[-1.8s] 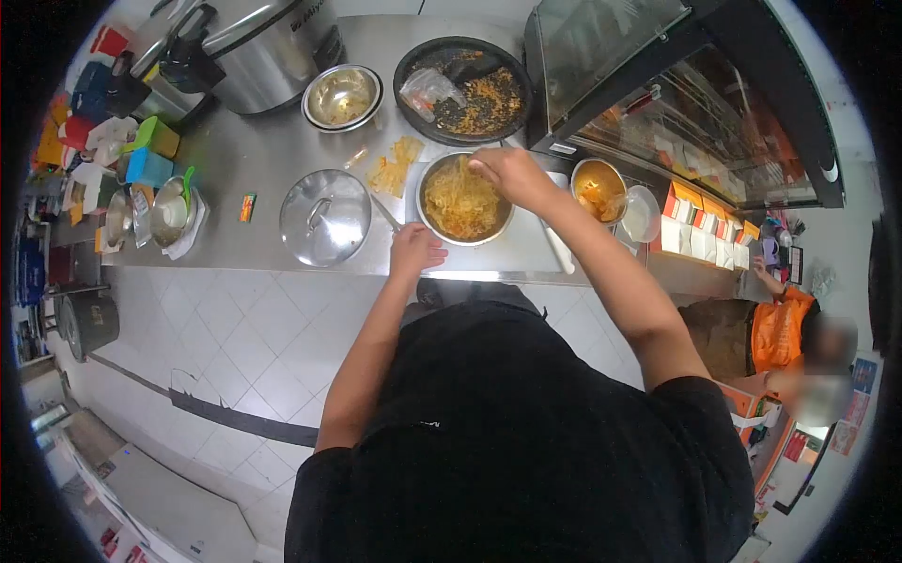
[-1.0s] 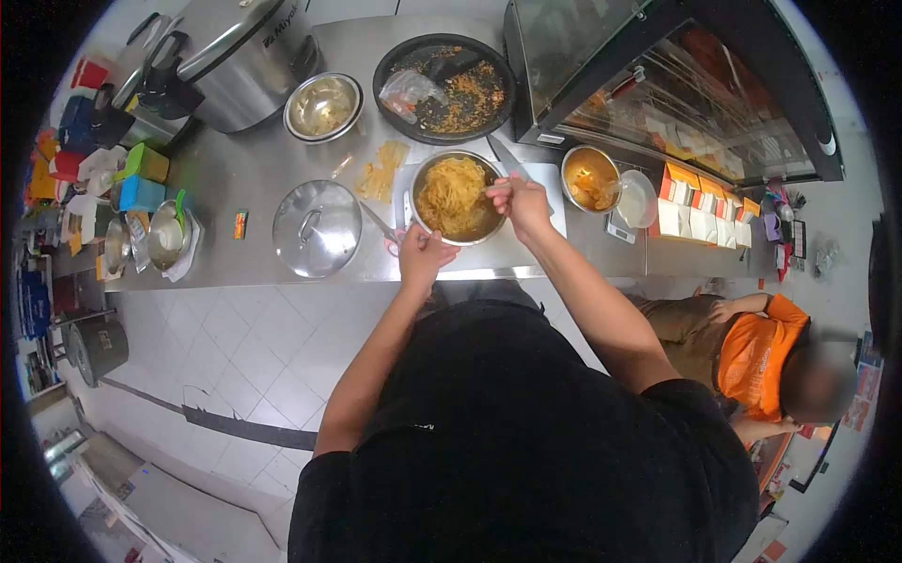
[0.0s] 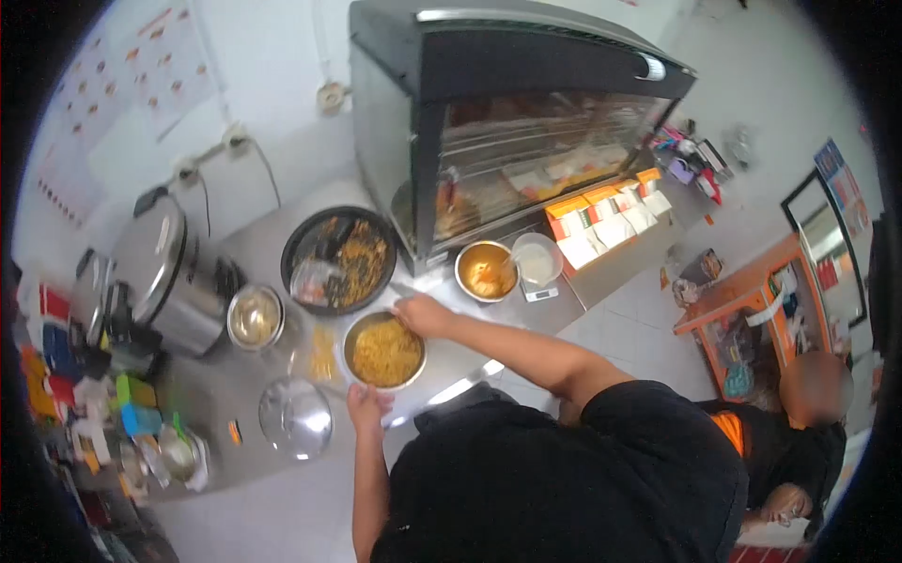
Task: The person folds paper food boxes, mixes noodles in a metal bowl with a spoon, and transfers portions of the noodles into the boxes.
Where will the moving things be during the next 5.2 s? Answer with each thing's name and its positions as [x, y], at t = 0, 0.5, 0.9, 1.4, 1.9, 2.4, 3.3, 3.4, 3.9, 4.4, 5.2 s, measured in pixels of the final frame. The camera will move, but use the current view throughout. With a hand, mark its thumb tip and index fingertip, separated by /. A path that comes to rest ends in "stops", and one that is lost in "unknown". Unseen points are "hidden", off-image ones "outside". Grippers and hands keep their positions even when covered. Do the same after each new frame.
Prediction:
metal spoon: [393, 314] [399, 315] [404, 315] [406, 322] hidden hidden [379, 329] [381, 323] [410, 338] [391, 318] [408, 322]
right hand: [396, 311]/[400, 315] [392, 320]/[394, 325] [402, 316]/[408, 328] [419, 300]/[410, 316] [377, 345]/[379, 338] [413, 327]/[415, 330] [384, 330]/[383, 329] [384, 324]/[384, 321] [414, 317]/[411, 333] [395, 316]/[399, 317] [421, 298]/[412, 314]

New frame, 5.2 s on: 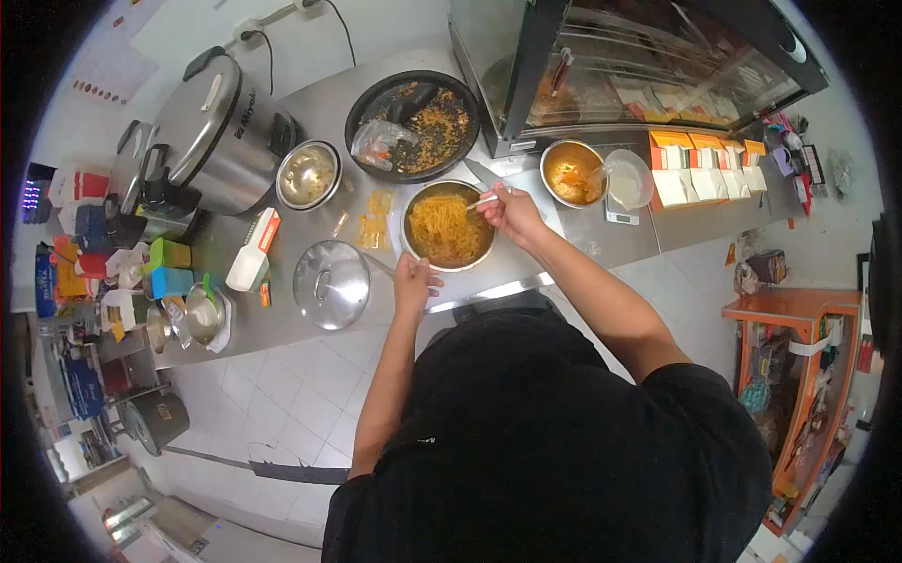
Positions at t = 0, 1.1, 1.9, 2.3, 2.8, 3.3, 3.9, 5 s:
metal spoon: [478, 204] [454, 200] [436, 210] [473, 207] [468, 215] [465, 190] [429, 217] [467, 206]
right hand: [498, 182]/[484, 197] [454, 203]/[454, 199] [437, 207]/[440, 207] [477, 190]/[473, 207] [486, 193]/[473, 209] [487, 161]/[476, 181] [433, 219]/[435, 215] [466, 193]/[466, 207]

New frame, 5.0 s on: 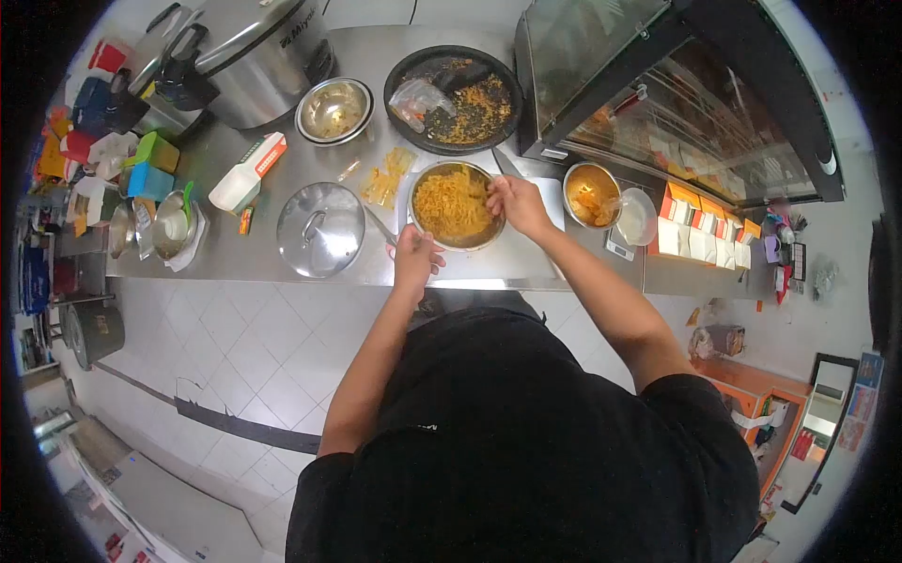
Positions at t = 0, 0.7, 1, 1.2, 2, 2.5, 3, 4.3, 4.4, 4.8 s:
metal spoon: [492, 191] [493, 190] [507, 168] [489, 175] [489, 195] [480, 203] [490, 198] [458, 204] [461, 193] [471, 180]
right hand: [497, 178]/[490, 192] [520, 172]/[503, 185] [536, 149]/[516, 163] [513, 156]/[499, 171] [493, 192]/[496, 192] [501, 187]/[486, 197] [515, 184]/[499, 194] [469, 203]/[471, 201] [467, 205]/[466, 200] [476, 184]/[475, 183]

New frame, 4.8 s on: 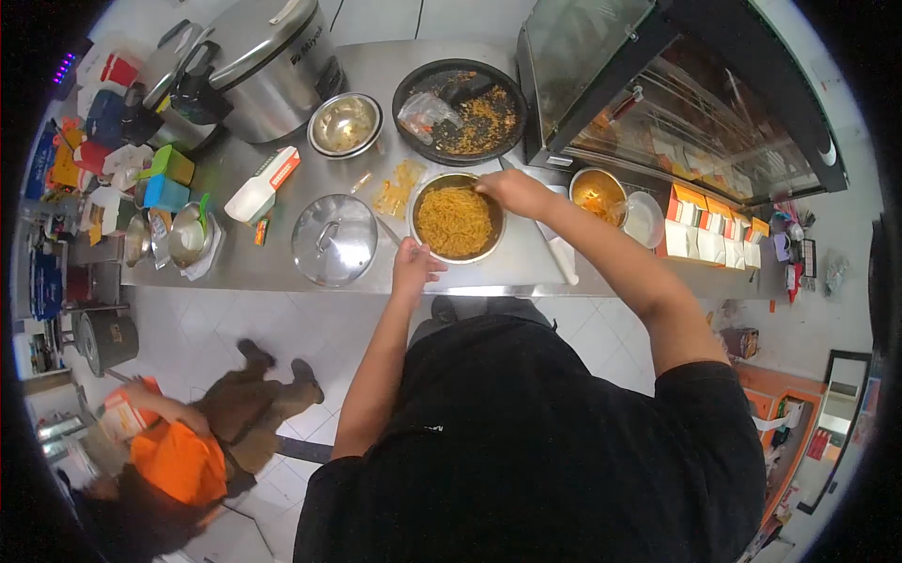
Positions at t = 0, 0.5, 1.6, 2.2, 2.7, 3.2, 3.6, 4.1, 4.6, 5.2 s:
metal spoon: [478, 189] [486, 217] [490, 206] [503, 175] [463, 212] [461, 194] [483, 225] [472, 207] [458, 187] [481, 213]
left hand: [427, 244]/[423, 249] [442, 246]/[437, 251] [442, 240]/[435, 245] [427, 247]/[421, 254] [426, 246]/[421, 252] [426, 244]/[422, 249] [434, 250]/[435, 253] [523, 132]/[499, 127] [394, 147]/[367, 170] [441, 246]/[442, 248]
right hand: [483, 192]/[482, 191] [500, 198]/[486, 212] [507, 189]/[492, 201] [529, 152]/[512, 167] [468, 215]/[472, 208] [468, 201]/[462, 194] [499, 198]/[491, 214] [436, 219]/[447, 220] [461, 185]/[465, 186] [491, 195]/[480, 209]

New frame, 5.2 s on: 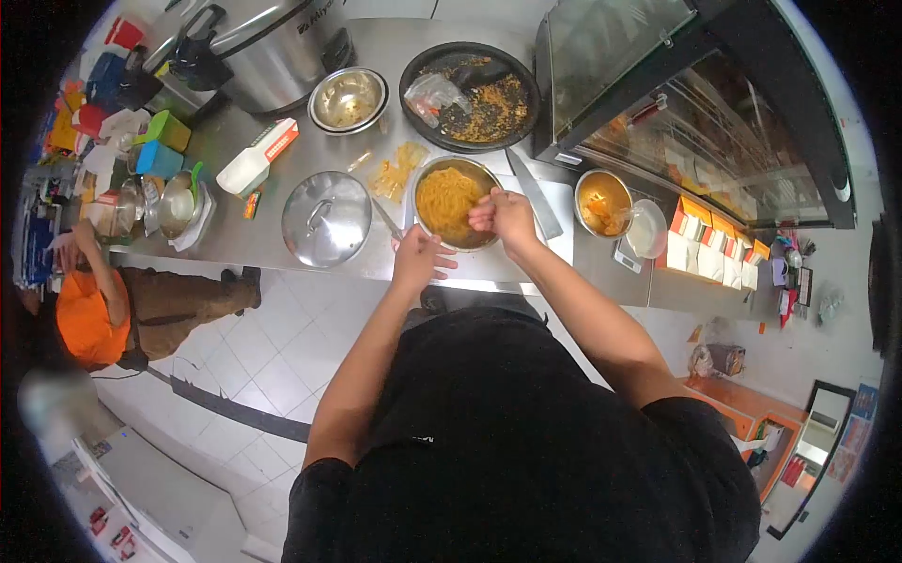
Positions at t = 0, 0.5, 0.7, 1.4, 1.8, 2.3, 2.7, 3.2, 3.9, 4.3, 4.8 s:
metal spoon: [482, 205] [497, 182] [499, 202] [509, 180] [529, 149] [478, 177] [484, 176] [491, 194] [489, 195] [496, 187] [532, 142]
right hand: [495, 187]/[481, 201] [495, 180]/[501, 185] [518, 179]/[504, 192] [537, 163]/[517, 174] [568, 130]/[542, 143] [476, 176]/[479, 175] [489, 180]/[487, 181] [507, 177]/[491, 189] [510, 181]/[494, 190] [519, 172]/[501, 183] [568, 120]/[545, 134]

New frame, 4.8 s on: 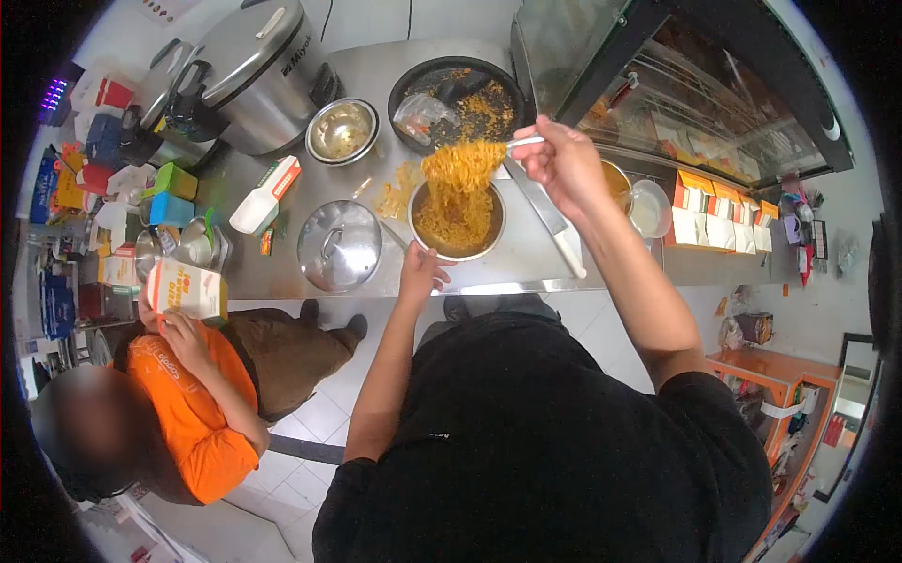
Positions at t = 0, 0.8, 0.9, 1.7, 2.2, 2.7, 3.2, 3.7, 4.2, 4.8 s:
metal bowl of noodles: [457, 215] [457, 215] [457, 214] [463, 213] [472, 205] [459, 213] stops
metal spoon: [512, 145] [461, 193] [483, 184] [491, 186] [496, 205] [489, 194] [518, 144] [522, 139] [537, 120] [455, 196]
left hand: [434, 247]/[430, 253] [434, 245]/[431, 251] [435, 245]/[432, 250] [448, 247]/[448, 250] [458, 234]/[456, 233] [438, 246]/[436, 251] stops
right hand: [541, 117]/[522, 135] [465, 195]/[460, 192] [485, 185]/[484, 185] [498, 174]/[499, 183] [512, 186]/[501, 197] [506, 176]/[493, 188] [545, 120]/[526, 136] [550, 112]/[532, 130] [575, 88]/[549, 106] [468, 200]/[455, 192]

